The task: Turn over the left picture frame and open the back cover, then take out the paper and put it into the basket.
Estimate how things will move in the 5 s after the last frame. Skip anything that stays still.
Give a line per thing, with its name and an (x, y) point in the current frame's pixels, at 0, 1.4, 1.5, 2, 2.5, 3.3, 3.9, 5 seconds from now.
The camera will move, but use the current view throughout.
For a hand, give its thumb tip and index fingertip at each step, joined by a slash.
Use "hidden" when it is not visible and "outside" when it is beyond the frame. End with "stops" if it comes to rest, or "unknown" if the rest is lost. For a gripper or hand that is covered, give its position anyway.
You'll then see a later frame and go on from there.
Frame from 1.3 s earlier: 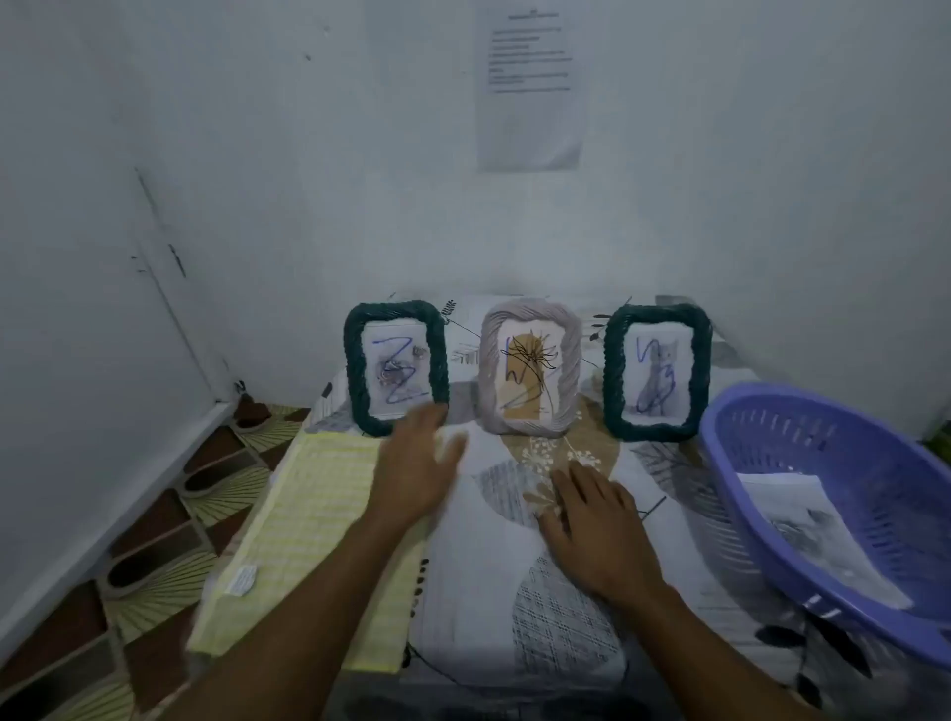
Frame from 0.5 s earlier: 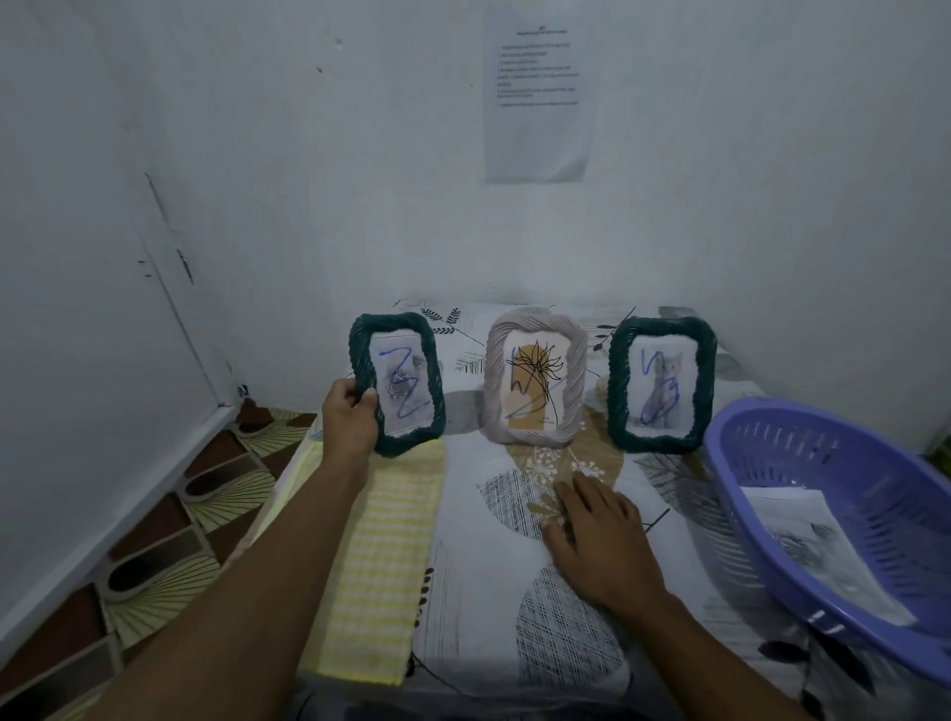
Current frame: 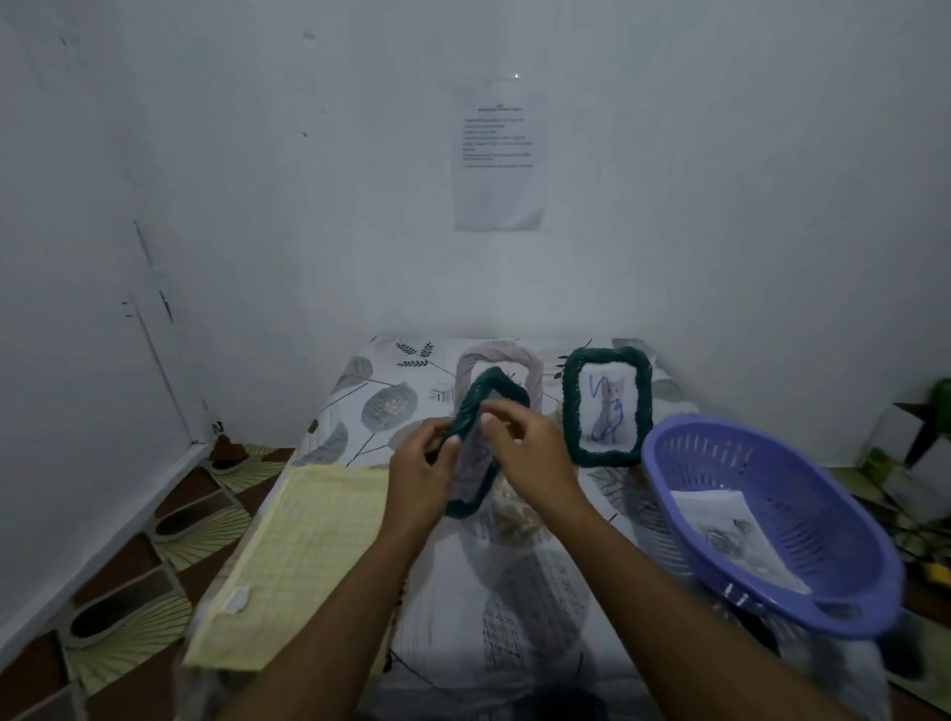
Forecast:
green woven picture frame: (481, 442) (508, 530) (510, 531) (517, 559) (523, 553) (528, 564) stops
brown cardboard back cover: hidden (510, 531) (511, 532) (518, 553) (524, 548) (530, 565) (531, 577) (531, 575)
left hand: (455, 431)/(463, 425) (472, 451)/(481, 441) (470, 453)/(483, 447) (482, 471)/(489, 488) (477, 477)/(481, 479) (495, 535)/(480, 501) (493, 601)/(474, 545) (482, 596)/(469, 538)
right hand: (485, 415)/(480, 405) (544, 460)/(544, 453) (546, 460)/(543, 457) (544, 475)/(560, 508) (553, 473)/(547, 482) (561, 532)/(564, 492) (565, 617)/(565, 561) (576, 605)/(571, 562)

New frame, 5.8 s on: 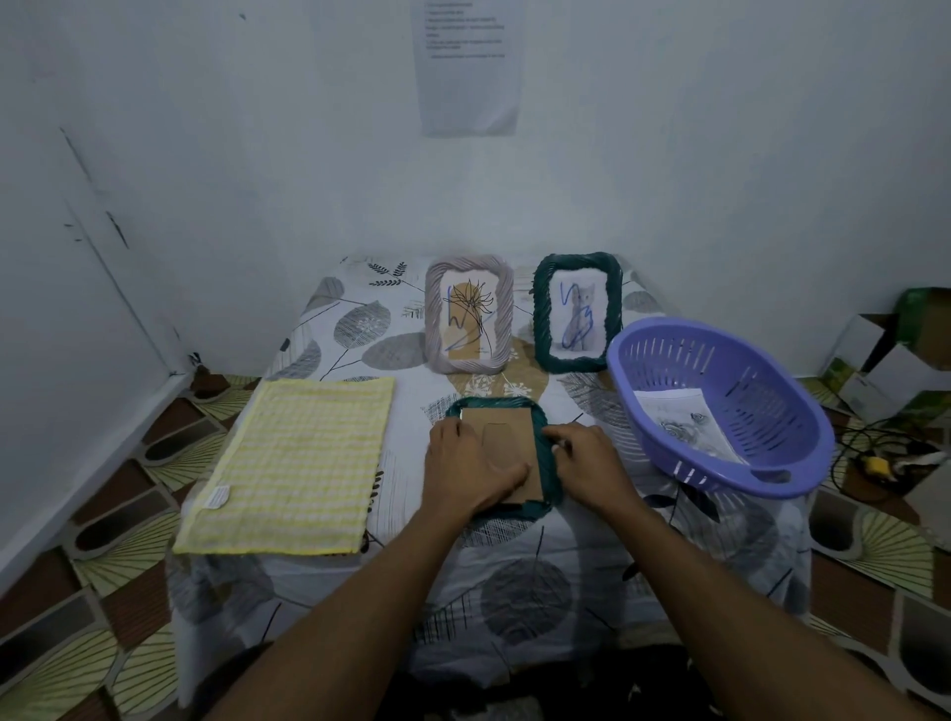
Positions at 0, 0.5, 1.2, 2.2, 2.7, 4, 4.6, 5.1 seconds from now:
green woven picture frame: (502, 456) (504, 460) (533, 456) (515, 457) stops
brown cardboard back cover: (502, 453) (495, 434) (428, 442) stops
paper with gray picture: hidden (521, 470) (521, 470) (523, 443) (504, 405) (675, 475) (660, 472) (660, 472)
left hand: (527, 462)/(474, 439) (512, 437)/(476, 450) (441, 449)/(405, 444) (497, 449)/(479, 446) (477, 391)/(483, 406) (610, 450)/(629, 452) (517, 418)/(514, 416) (634, 374)/(615, 356)
right hand: (560, 448)/(542, 434) (550, 446)/(530, 437) (590, 449)/(569, 454) (563, 451)/(550, 431) (547, 419)/(549, 399) (644, 417)/(651, 436) (633, 405)/(638, 413) (693, 403)/(692, 408)

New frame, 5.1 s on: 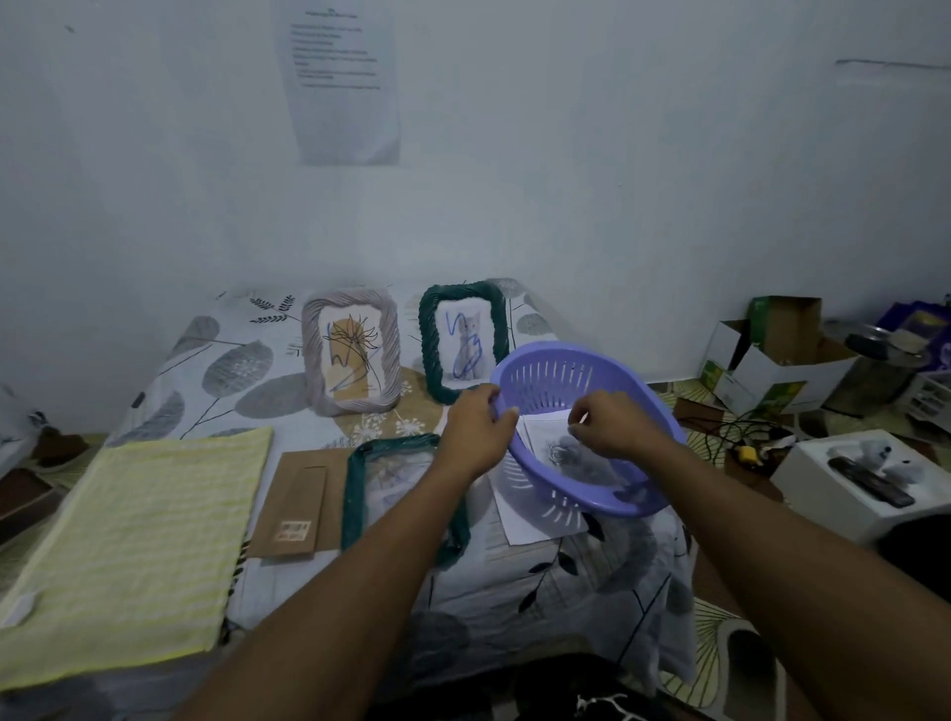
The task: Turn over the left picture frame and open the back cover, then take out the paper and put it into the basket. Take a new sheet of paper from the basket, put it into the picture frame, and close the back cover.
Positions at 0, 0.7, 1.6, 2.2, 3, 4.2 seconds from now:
paper with gray flower print: (569, 452) (550, 441) (549, 381) (409, 421) (394, 497) (396, 500)
left hand: (514, 404)/(497, 386) (512, 404)/(497, 386) (508, 396)/(495, 381) (387, 378)/(380, 369) (385, 484)/(368, 456) (355, 459)/(336, 442)
right hand: (573, 425)/(574, 429) (525, 426)/(544, 425) (550, 383)/(550, 372) (452, 374)/(456, 364) (423, 470)/(431, 450) (423, 480)/(427, 449)

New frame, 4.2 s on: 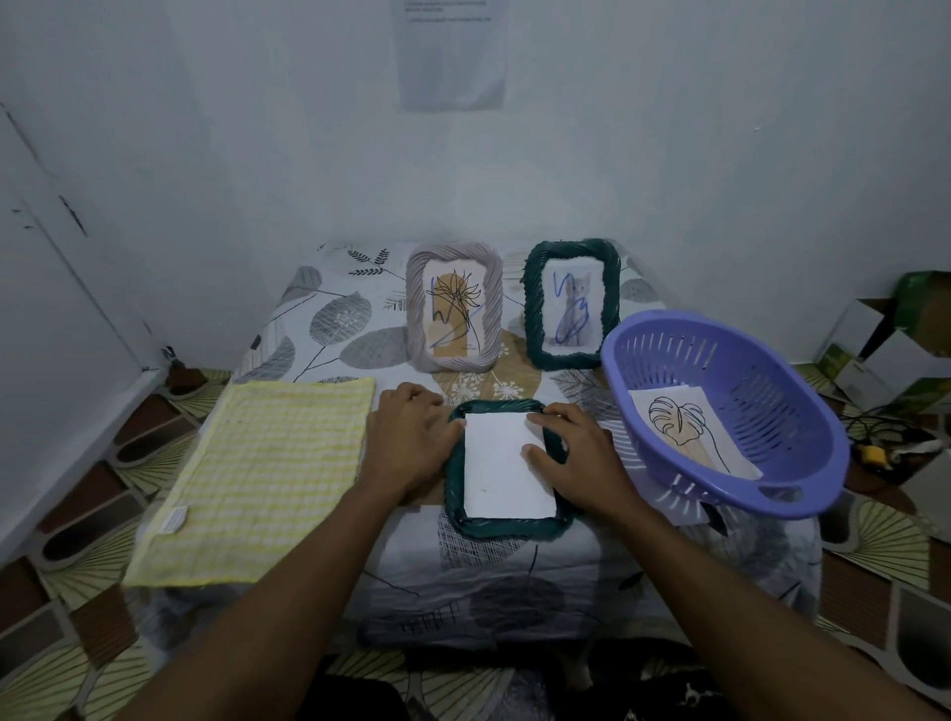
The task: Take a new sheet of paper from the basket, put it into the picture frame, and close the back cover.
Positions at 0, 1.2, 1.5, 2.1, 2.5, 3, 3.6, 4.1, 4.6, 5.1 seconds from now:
brown cardboard back cover: (416, 461) (492, 421) (510, 435) (507, 459) (510, 462) (509, 468) stops
paper with gray flower print: (508, 465) (511, 494) (511, 494) hidden hidden hidden hidden hidden hidden hidden
left hand: (461, 418)/(441, 400) (509, 401)/(475, 377) (497, 400)/(478, 386) (485, 432)/(472, 398) (487, 434)/(474, 402) (485, 443)/(476, 439) (476, 444)/(476, 429) (476, 421)/(470, 401) (477, 428)/(470, 414) (474, 434)/(460, 417)
right hand: (527, 447)/(530, 415) (545, 410)/(539, 397) (543, 417)/(541, 398) (535, 437)/(539, 414) (540, 437)/(542, 415) (539, 447)/(545, 447) (537, 444)/(539, 446) (533, 423)/(537, 400) (534, 423)/(534, 415) (539, 434)/(540, 411)

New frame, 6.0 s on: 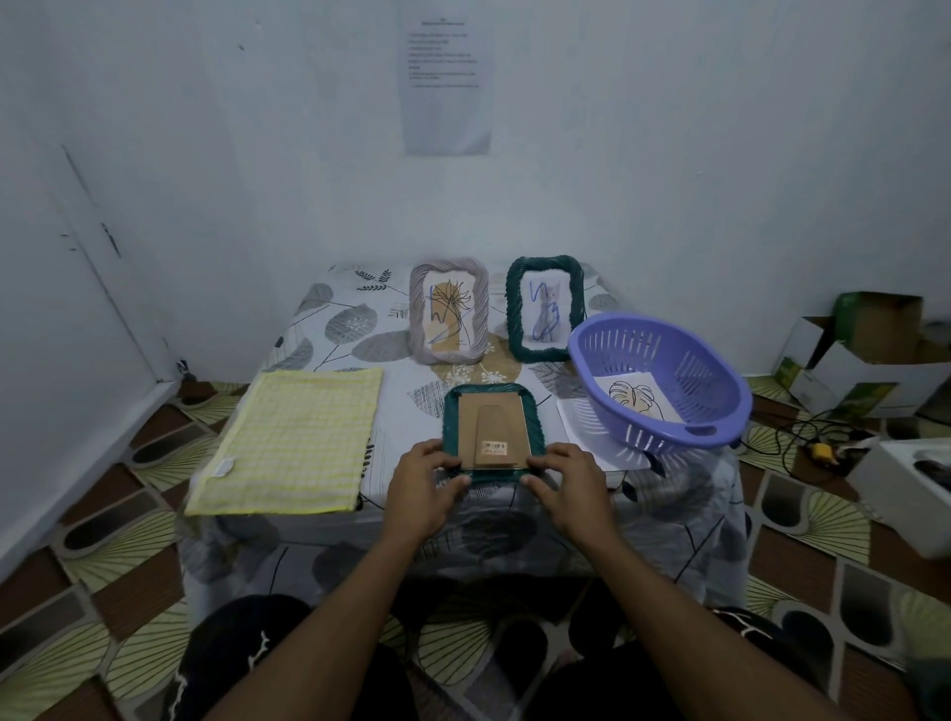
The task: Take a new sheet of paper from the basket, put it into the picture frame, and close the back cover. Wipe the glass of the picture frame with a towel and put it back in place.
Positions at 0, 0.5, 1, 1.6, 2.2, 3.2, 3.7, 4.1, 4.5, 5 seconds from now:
green woven picture frame: (493, 431) (494, 432) (496, 430) (468, 392) (477, 413) (466, 419) (475, 402) (491, 391) (486, 382) (482, 385)
brown cardboard back cover: (493, 430) (494, 430) (499, 428) (469, 375) hidden hidden hidden hidden hidden hidden
paper with gray flower print: hidden hidden hidden hidden (479, 409) (466, 415) (484, 407) (506, 394) (504, 387) (506, 408)
yellow checked towel: (290, 442) (290, 442) (290, 442) (290, 442) (290, 442) (289, 435) (382, 436) (403, 431) (416, 425) (430, 418)
left hand: (465, 478)/(456, 460) (468, 477)/(459, 464) (491, 427)/(478, 414) (492, 382)/(479, 361) (443, 389)/(458, 389) (367, 368)/(368, 379) (463, 394)/(466, 375) (474, 405)/(486, 374) (479, 392)/(483, 353) (497, 376)/(495, 332)
right hand: (524, 474)/(529, 456) (523, 477)/(534, 466) (552, 425)/(543, 416) (531, 358)/(512, 366) (525, 395)/(538, 376) (497, 380)/(494, 364) (508, 358)/(506, 343) (532, 349)/(526, 334) (530, 343)/(526, 328) (524, 346)/(522, 334)

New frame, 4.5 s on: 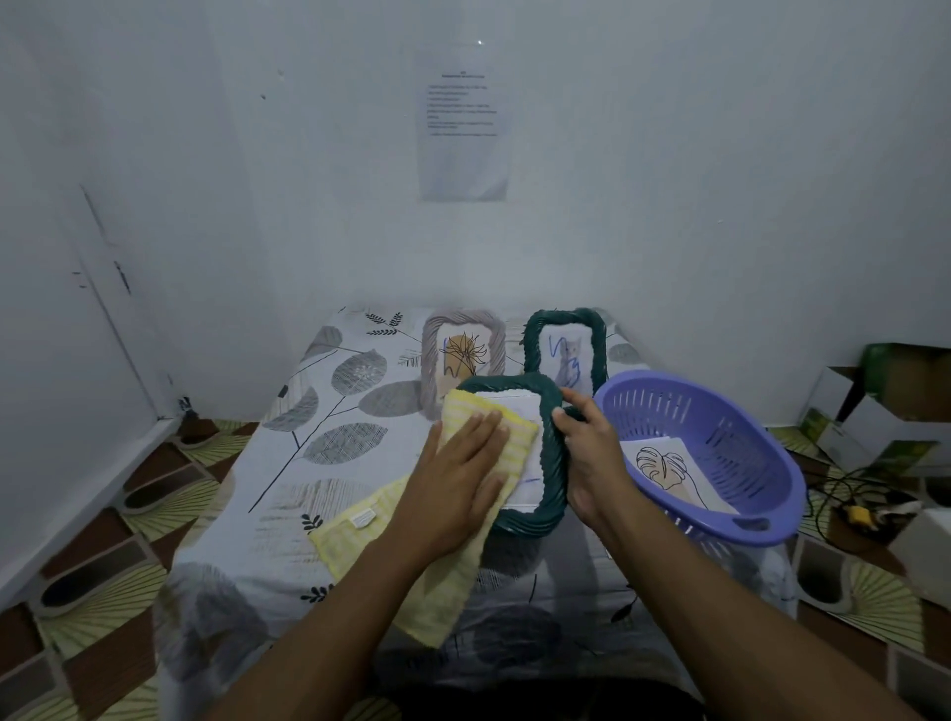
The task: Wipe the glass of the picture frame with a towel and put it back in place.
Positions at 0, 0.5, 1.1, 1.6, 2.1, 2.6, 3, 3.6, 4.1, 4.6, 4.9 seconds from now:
green woven picture frame: (505, 455) (501, 457) (502, 466) (505, 460) (506, 462) (504, 452) (506, 450) (501, 468) (495, 455) (500, 449) (485, 452)
paper with gray flower print: (525, 461) (526, 483) (529, 476) (509, 457) (509, 458) (517, 450) (518, 399) (522, 455) (505, 449) (498, 445) (485, 448)
yellow checked towel: (428, 513) (445, 508) (450, 512) (442, 516) (439, 511) (448, 517) (461, 519) (471, 524) (450, 514) (334, 480) (293, 515)
left hand: (499, 470)/(503, 423) (520, 454)/(516, 401) (518, 465)/(503, 415) (481, 445)/(473, 401) (478, 444)/(471, 395) (498, 446)/(487, 392) (540, 470)/(514, 410) (502, 449)/(478, 399) (474, 428)/(471, 389) (322, 389)/(340, 370) (358, 495)/(363, 484)
right hand: (554, 413)/(549, 395) (547, 415)/(544, 400) (549, 424)/(534, 410) (549, 417)/(533, 403) (549, 417)/(533, 402) (546, 407)/(534, 394) (556, 412)/(540, 396) (546, 424)/(529, 411) (540, 409)/(525, 397) (551, 411)/(538, 399) (534, 414)/(528, 401)

